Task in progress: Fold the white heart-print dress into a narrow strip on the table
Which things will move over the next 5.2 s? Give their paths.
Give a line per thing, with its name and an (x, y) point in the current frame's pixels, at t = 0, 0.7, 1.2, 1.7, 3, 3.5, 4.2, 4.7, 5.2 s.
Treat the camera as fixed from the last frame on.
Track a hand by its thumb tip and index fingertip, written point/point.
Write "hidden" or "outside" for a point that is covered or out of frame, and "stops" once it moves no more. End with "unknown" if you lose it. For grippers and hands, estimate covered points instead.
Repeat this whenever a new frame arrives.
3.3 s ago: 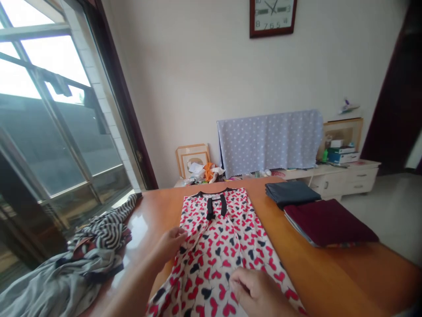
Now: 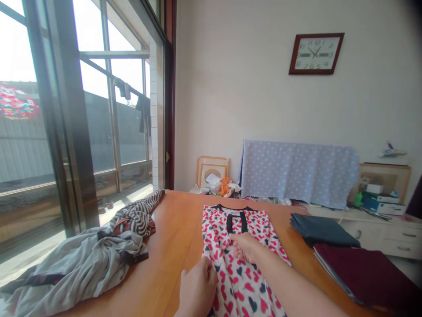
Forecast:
white heart-print dress: (243, 258) (240, 257) (235, 249) (237, 250) (239, 253) (238, 253) (239, 251) (240, 256) (256, 285)
left hand: (210, 268)/(212, 276) (211, 279)/(215, 279) (207, 276)/(212, 276) (210, 277)/(212, 275) (204, 277)/(207, 273) (207, 278)/(209, 274) (204, 274)/(209, 274) (208, 274)/(209, 273) (220, 295)/(220, 290)

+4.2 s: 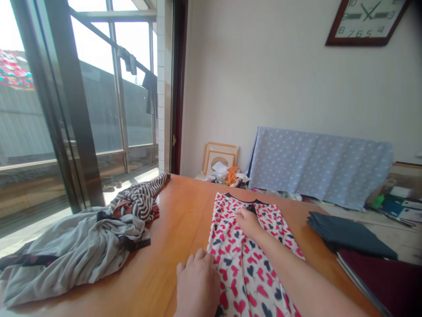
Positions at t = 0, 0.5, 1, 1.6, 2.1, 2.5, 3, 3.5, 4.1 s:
white heart-print dress: (251, 248) (254, 255) (278, 299) outside outside outside outside outside (287, 309)
left hand: (211, 272)/(216, 271) (216, 273)/(216, 270) (232, 303)/(231, 294) outside outside outside outside outside (255, 312)/(257, 309)
right hand: (239, 216)/(236, 216) (257, 274)/(252, 271) outside outside outside outside outside outside outside

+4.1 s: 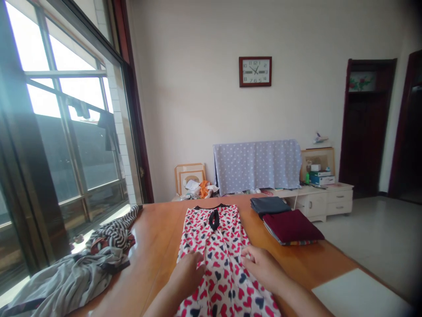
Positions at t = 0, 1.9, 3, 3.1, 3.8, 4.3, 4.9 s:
white heart-print dress: (218, 255) (215, 241) (217, 234) (218, 234) (217, 234) (218, 236) (219, 237)
left hand: (202, 265)/(206, 266) (219, 214)/(216, 215) (217, 208)/(214, 211) (218, 208)/(214, 213) (211, 221)/(208, 219) (209, 230)/(210, 228) (216, 228)/(216, 234)

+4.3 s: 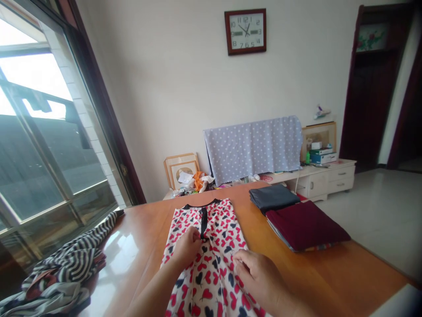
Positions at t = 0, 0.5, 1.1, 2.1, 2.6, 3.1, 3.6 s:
white heart-print dress: (208, 253) (209, 255) (212, 273) (207, 291) (209, 284) (207, 290) (205, 308)
left hand: (197, 241)/(198, 238) (206, 238)/(206, 245) (217, 276)/(217, 280) outside unknown
right hand: (238, 261)/(239, 272) (240, 258)/(238, 266) (239, 268)/(237, 276) (242, 276)/(237, 279) (240, 278)/(238, 284) (242, 269)/(239, 275) (249, 264)/(250, 266)

